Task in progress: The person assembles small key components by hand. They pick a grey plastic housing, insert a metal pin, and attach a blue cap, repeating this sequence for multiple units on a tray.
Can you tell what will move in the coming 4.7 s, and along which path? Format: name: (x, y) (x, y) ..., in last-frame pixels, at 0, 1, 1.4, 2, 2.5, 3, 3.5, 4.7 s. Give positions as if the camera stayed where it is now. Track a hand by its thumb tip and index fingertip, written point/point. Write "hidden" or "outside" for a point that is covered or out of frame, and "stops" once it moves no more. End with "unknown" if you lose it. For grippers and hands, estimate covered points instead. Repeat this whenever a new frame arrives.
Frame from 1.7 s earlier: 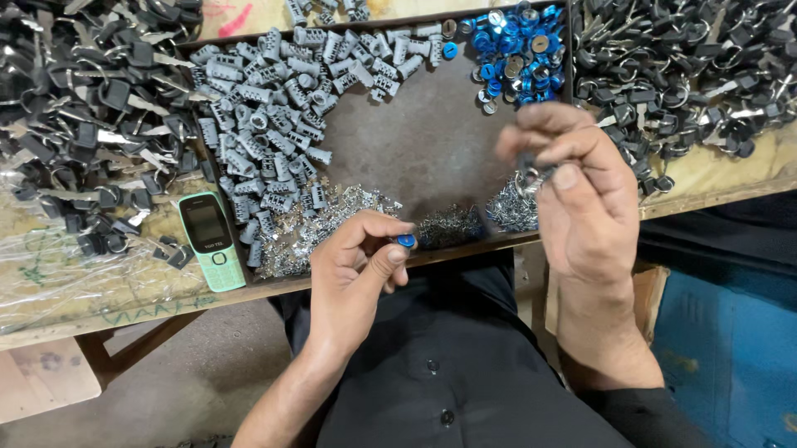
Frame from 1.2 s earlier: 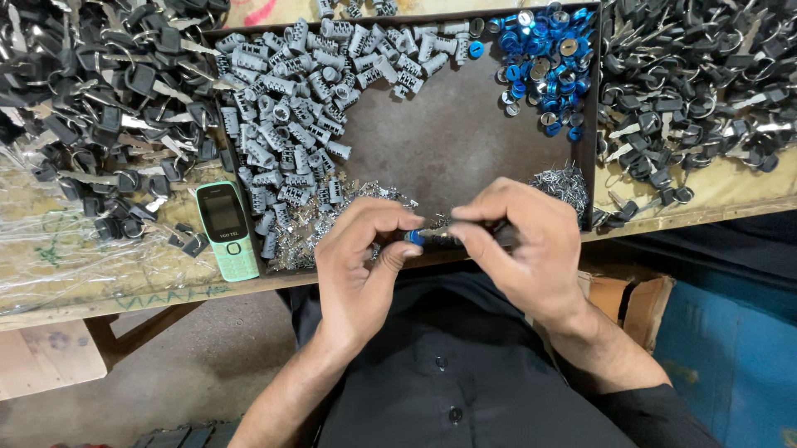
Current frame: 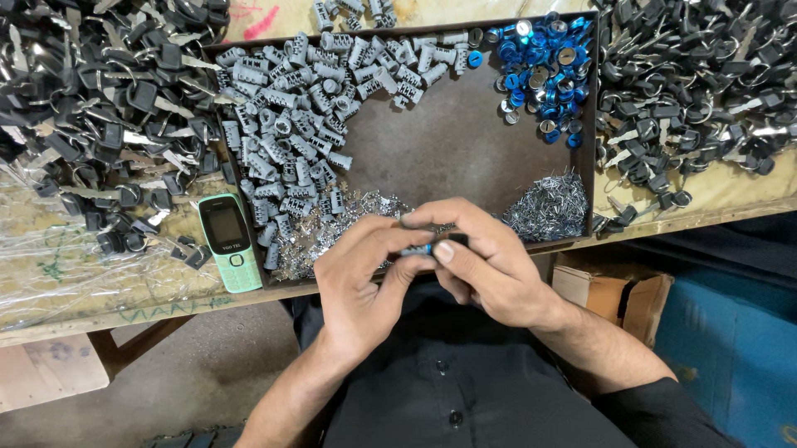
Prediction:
pair of black-headed keys on a ring: (453, 244) (477, 273) (468, 247) (449, 265) (445, 268) (437, 257) (442, 161) (455, 141)
grey lock cylinder with blue cap: (417, 250) (434, 268) (418, 251) (421, 255) (409, 258) (409, 242) (413, 159) (418, 144)
left hand: (427, 251)/(421, 233) (426, 260)/(442, 260) (415, 250)/(424, 245) (426, 263)/(428, 239) (420, 264)/(418, 244) (421, 250)/(419, 235) (350, 193)/(348, 169) (300, 239)/(284, 243)
right hand: (447, 245)/(415, 221) (413, 290)/(442, 246) (463, 257)/(443, 215) (430, 280)/(409, 212) (413, 333)/(412, 213) (404, 315)/(405, 184) (439, 175)/(435, 155) (539, 229)/(554, 217)

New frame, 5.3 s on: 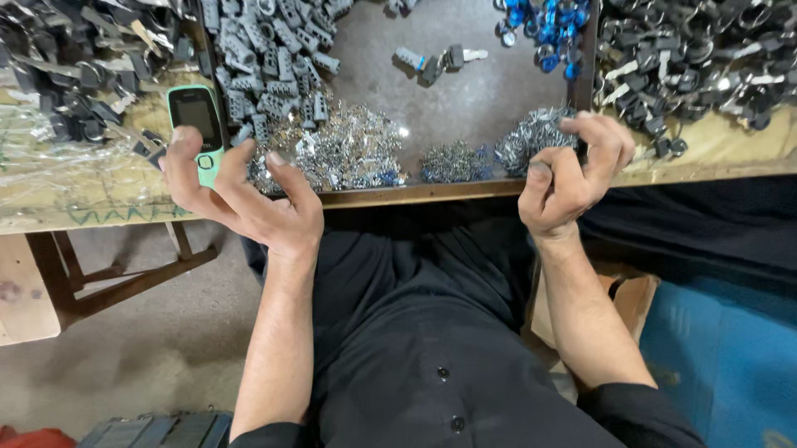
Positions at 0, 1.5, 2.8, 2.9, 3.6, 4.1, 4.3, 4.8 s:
tiny metal plate: hidden hidden hidden (427, 216) (430, 223) (405, 201) stops
left hand: (260, 156)/(250, 146) (279, 164)/(272, 162) (376, 210)/(359, 192) (424, 231)/(412, 206) (422, 228)/(414, 218) (397, 205)/(392, 200) stops
right hand: (533, 161)/(542, 160) (536, 170)/(544, 167) (450, 162)/(452, 151) (441, 215)/(446, 203) (442, 226)/(454, 195) (462, 158)/(459, 149) (484, 123)/(481, 113) (503, 128)/(508, 114)

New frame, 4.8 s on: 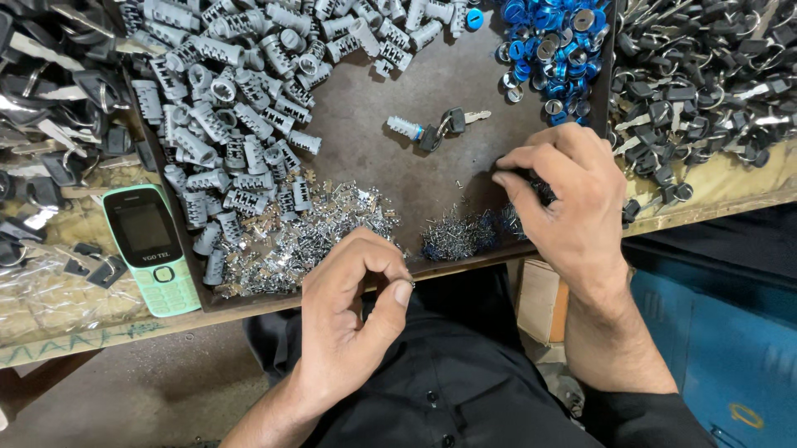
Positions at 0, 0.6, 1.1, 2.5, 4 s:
tiny metal plate: (411, 283) (410, 280) (449, 271) (456, 275) (462, 276)
left hand: (401, 285)/(396, 281) (402, 283)/(396, 281) (439, 269)/(432, 276) (452, 281)/(436, 281) (452, 277)/(446, 277)
right hand: (503, 175)/(510, 164) (485, 166)/(490, 157) (472, 271)/(468, 263) (468, 279)/(469, 267) (479, 280)/(474, 271)

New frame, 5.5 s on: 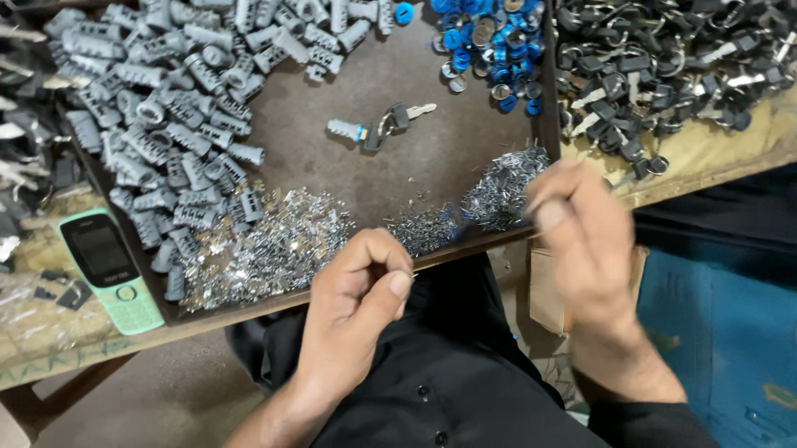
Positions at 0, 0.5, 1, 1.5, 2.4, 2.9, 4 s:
grey plastic housing: hidden hidden hidden hidden (407, 245) (404, 264) (401, 254)
tiny metal plate: (411, 274) (418, 265) (417, 269) (391, 260) (387, 258) (390, 268) hidden
left hand: (406, 277)/(403, 280) (406, 263)/(411, 264) (408, 268)/(407, 267) (385, 260)/(381, 266) (378, 261)/(375, 266) (383, 269)/(375, 273) (387, 259)/(386, 261)
right hand: (549, 212)/(539, 208) (421, 265)/(439, 255) (418, 268)/(432, 261) (433, 174)/(447, 156) (420, 246)/(410, 219) (414, 253)/(391, 241) (415, 254)/(398, 231)

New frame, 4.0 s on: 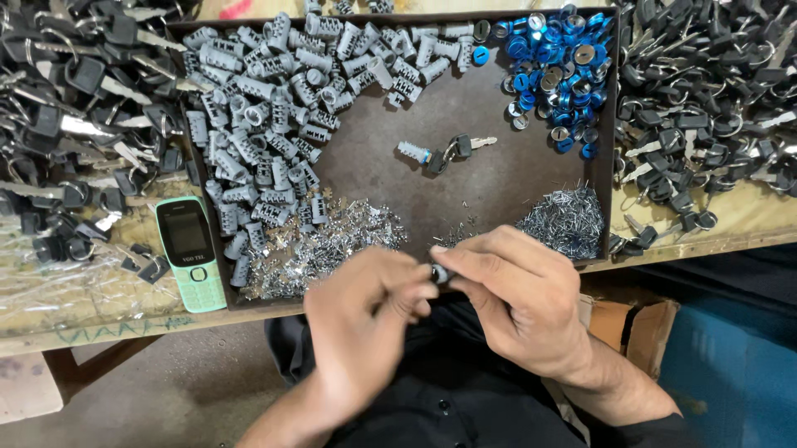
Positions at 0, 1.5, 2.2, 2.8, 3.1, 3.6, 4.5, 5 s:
pair of black-headed keys on a ring: (456, 151) (456, 151) (449, 164) (446, 287) (453, 282) hidden hidden hidden
grey plastic housing: (440, 274) (439, 270) (392, 245) (401, 269) (417, 278) hidden hidden hidden
blue cap: hidden (445, 270) (399, 241) (410, 268) (428, 275) hidden hidden hidden
left hand: (425, 276)/(424, 278) (444, 277)/(429, 275) (395, 248)/(397, 234) (415, 273)/(412, 252) (434, 282)/(429, 253) (353, 243)/(341, 229) (377, 255)/(372, 245) (377, 250)/(369, 241)
right hand: (453, 276)/(442, 251) (453, 284)/(444, 254) (461, 165)/(454, 137) (452, 281)/(441, 265) (442, 275)/(439, 228) (395, 261)/(375, 235) (410, 238)/(389, 228) (417, 230)/(400, 219)

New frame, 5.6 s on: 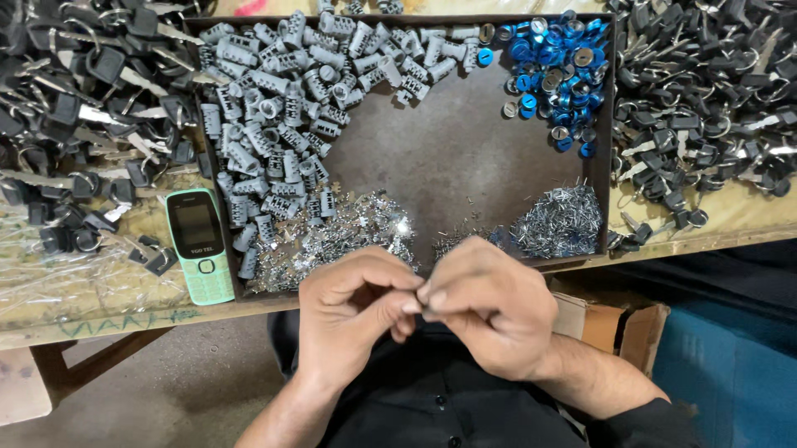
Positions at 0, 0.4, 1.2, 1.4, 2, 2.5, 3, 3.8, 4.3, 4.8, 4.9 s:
tiny metal plate: (420, 302) (439, 327) (414, 272) (411, 274) (428, 273) (445, 272) (459, 269) (444, 272) (423, 275) (453, 287) (459, 278)
left hand: (414, 292)/(413, 284) (433, 331)/(428, 327) (407, 273)/(406, 277) (406, 272)/(403, 281) (422, 275)/(415, 278) (439, 274)/(432, 277) (446, 270)/(447, 275) (441, 277)/(435, 273) (421, 276)/(414, 276) (447, 281)/(444, 284) (449, 273)/(447, 279)
right hand: (431, 305)/(440, 296) (441, 345)/(448, 323) (497, 197)/(504, 184) (489, 190)/(494, 185) (495, 193)/(497, 182) (478, 263)/(485, 249) (461, 267)/(473, 259) (485, 247)/(486, 224) (577, 234)/(579, 217) (541, 265)/(543, 260) (476, 286)/(495, 279)

